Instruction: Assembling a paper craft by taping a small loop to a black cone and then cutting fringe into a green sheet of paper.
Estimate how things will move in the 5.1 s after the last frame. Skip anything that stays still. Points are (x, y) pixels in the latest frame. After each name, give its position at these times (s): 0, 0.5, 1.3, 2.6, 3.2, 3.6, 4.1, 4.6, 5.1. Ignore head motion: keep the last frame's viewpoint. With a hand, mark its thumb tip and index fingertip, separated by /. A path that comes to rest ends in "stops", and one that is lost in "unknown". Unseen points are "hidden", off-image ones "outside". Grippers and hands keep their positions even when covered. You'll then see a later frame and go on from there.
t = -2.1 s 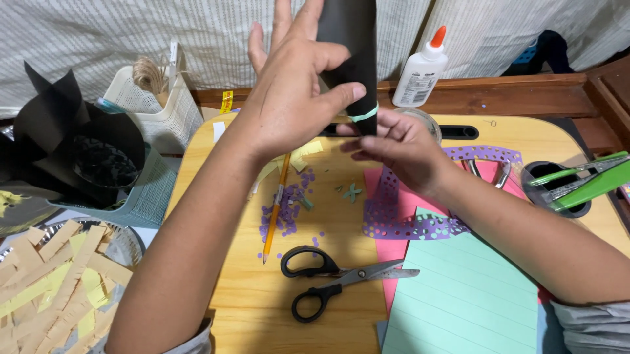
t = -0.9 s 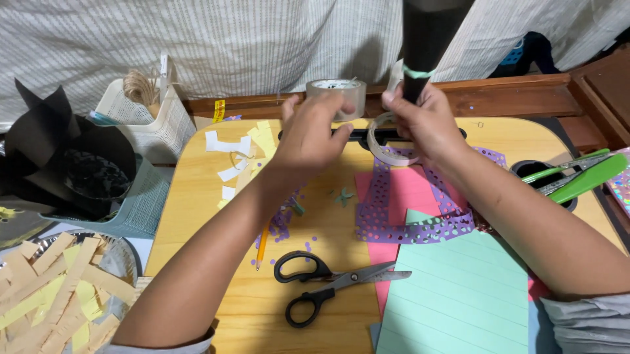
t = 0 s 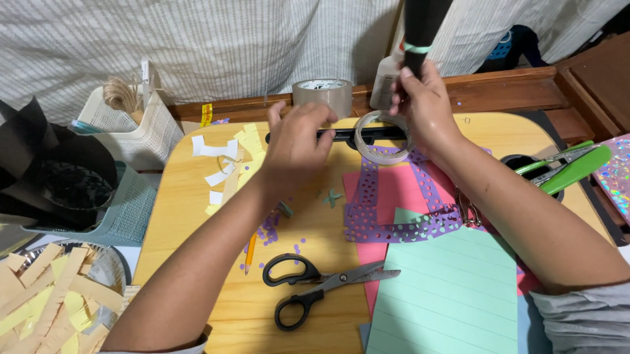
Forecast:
black paper cone: (424, 25) (375, 53) (345, 81) (319, 66) (337, 64) (303, 57) (266, 50) (292, 91) (278, 100)
mint green paper strip: (416, 48) (377, 96) (349, 115) (351, 99) (372, 99) (353, 106) (364, 100) (374, 91) (368, 113)
left hand: (329, 134)/(334, 126) (336, 66)/outside (344, 64)/(338, 61) (315, 86)/(328, 72) (332, 86)/(333, 80) unknown
right hand: (402, 72)/(401, 66) (370, 146)/(370, 137) (363, 146)/(342, 124) (359, 110)/(361, 85) (355, 111)/(360, 87) (351, 113)/(348, 96) (364, 100)/(358, 89) (376, 87)/(369, 79) (364, 110)/(363, 82)

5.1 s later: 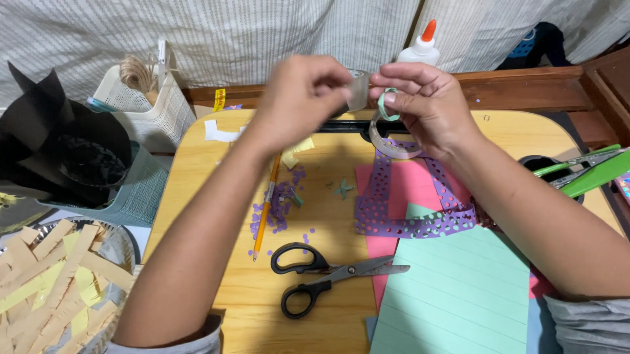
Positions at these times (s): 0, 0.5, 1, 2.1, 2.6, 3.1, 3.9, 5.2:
black paper cone: (296, 86) (280, 96) stops
mint green paper strip: (387, 103) (374, 99) (370, 89) (375, 89) (381, 92) (377, 93) (373, 84) (369, 70)
left hand: (349, 94)/(352, 92) (379, 98)/(369, 99) (360, 88)/(358, 86) (362, 83)/(362, 79) (371, 95)/(372, 94) (366, 91)/(366, 97) (339, 90)/(335, 79) (334, 77)/(343, 67)
right hand: (384, 100)/(384, 71) (384, 90)/(385, 75) (384, 96)/(383, 77) (387, 86)/(382, 61) (391, 83)/(387, 66) (383, 100)/(382, 73) (393, 89)/(396, 75) (400, 75)/(415, 68)

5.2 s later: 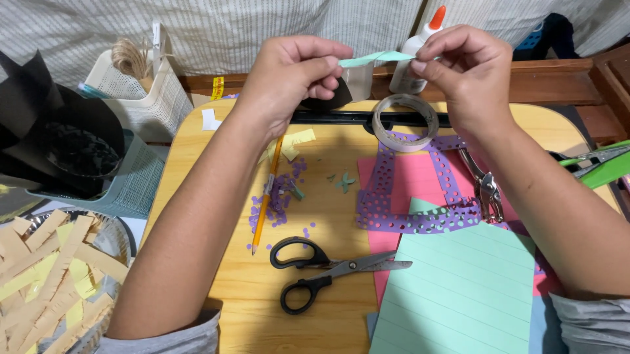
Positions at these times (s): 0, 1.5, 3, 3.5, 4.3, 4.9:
mint green paper strip: (377, 58) (384, 69) (382, 106) (373, 118) (344, 68) (364, 70)
left hand: (340, 66)/(349, 54) (365, 83)/(365, 83) (375, 104)/(361, 106) (383, 82)/(380, 71) (298, 24)/(298, 7) (308, 56)/(317, 42)
right hand: (409, 64)/(425, 57) (411, 58)/(396, 68) (405, 67)/(437, 24) (378, 98)/(413, 32) (382, 121)/(381, 110) (425, 95)/(419, 81)

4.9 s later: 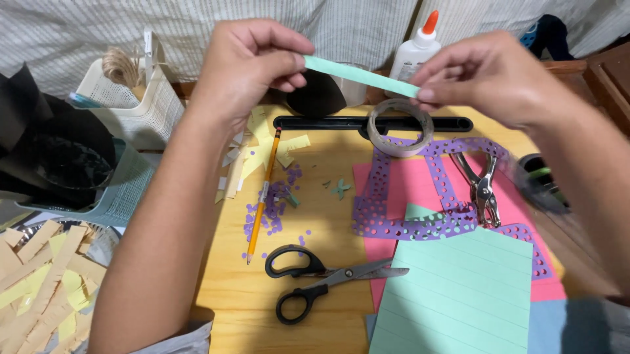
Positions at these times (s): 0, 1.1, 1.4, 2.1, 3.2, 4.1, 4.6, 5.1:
mint green paper strip: (360, 76) (396, 142) (422, 145) (416, 144) (421, 149) (424, 164) (388, 99) (378, 110)
left hand: (304, 62)/(312, 49) (396, 120)/(388, 106) (384, 99)/(388, 103) (406, 114)/(403, 112) (401, 111)/(398, 108) (410, 118)/(405, 114) (347, 66)/(339, 60) (325, 92)/(333, 81)
right hand: (422, 101)/(416, 86) (405, 131)/(396, 116) (417, 118)/(412, 102) (412, 126)/(411, 114) (413, 128)/(412, 117) (409, 134)/(406, 128) (439, 134)/(429, 120) (446, 132)/(435, 112)

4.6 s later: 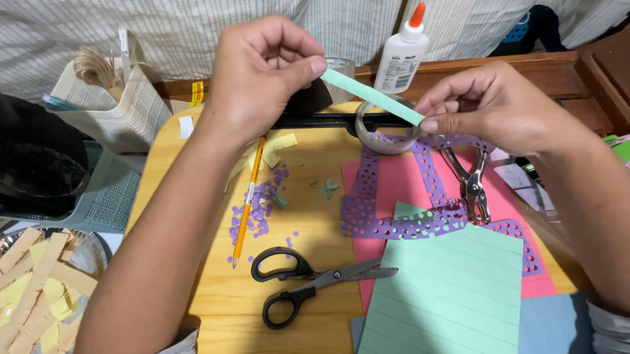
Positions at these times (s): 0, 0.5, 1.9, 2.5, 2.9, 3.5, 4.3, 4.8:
mint green paper strip: (372, 95) (363, 107) (386, 128) (372, 113) (334, 107) (329, 105) (310, 122) (343, 136)
purple hole-punched paper frame: (404, 189) (404, 189) (404, 189) (404, 189) (404, 189) (404, 189) (404, 189) (421, 169)
left hand: (327, 61)/(319, 56) (306, 89)/(314, 78) (381, 123)/(380, 136) (366, 110)/(364, 119) (363, 110)/(359, 120) (358, 106)/(353, 118) (377, 147)/(394, 140) (377, 181)/(392, 181)
right hand: (425, 129)/(416, 115) (433, 128)/(421, 107) (401, 133)/(402, 126) (431, 118)/(436, 109) (443, 64)/(454, 59) (475, 55)/(481, 47) (457, 75)/(467, 43) (442, 69)/(441, 71)

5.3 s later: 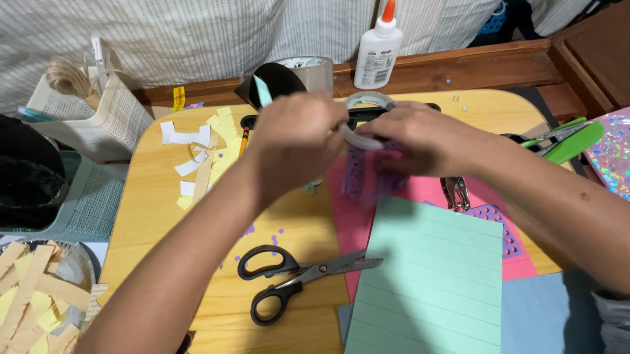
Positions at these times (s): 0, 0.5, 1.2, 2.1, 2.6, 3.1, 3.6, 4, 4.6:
mint green paper strip: (263, 91) (307, 129) (282, 140) (222, 162) (240, 167) (397, 153) (411, 166) stops
thin clear tape roll: (366, 120) (461, 93) (495, 112) stops
purple hole-punched paper frame: (374, 169) (434, 109) (473, 141) stops
mint green lined sheet: (429, 281) (429, 281) (429, 281) (429, 288) (421, 269) (404, 249) (411, 250) stops
black-handled scissors: (303, 275) (303, 275) (303, 275) (248, 303) (265, 292) stops
left hand: (335, 130)/(325, 134) (390, 193)/(371, 184) (357, 207)/(343, 201) (277, 212)/(293, 209) (279, 171)/(290, 177) (379, 153)/(371, 155) (398, 159)/(411, 158) (394, 160)/(402, 156) (395, 167)/(396, 161)
right hand: (379, 164)/(357, 133) (471, 121)/(459, 100) (461, 210)/(446, 171) (422, 234)/(425, 212) (387, 265)/(366, 210) (371, 268)/(360, 210) (449, 180)/(428, 175) (450, 159)/(435, 153) (445, 170)/(422, 165)

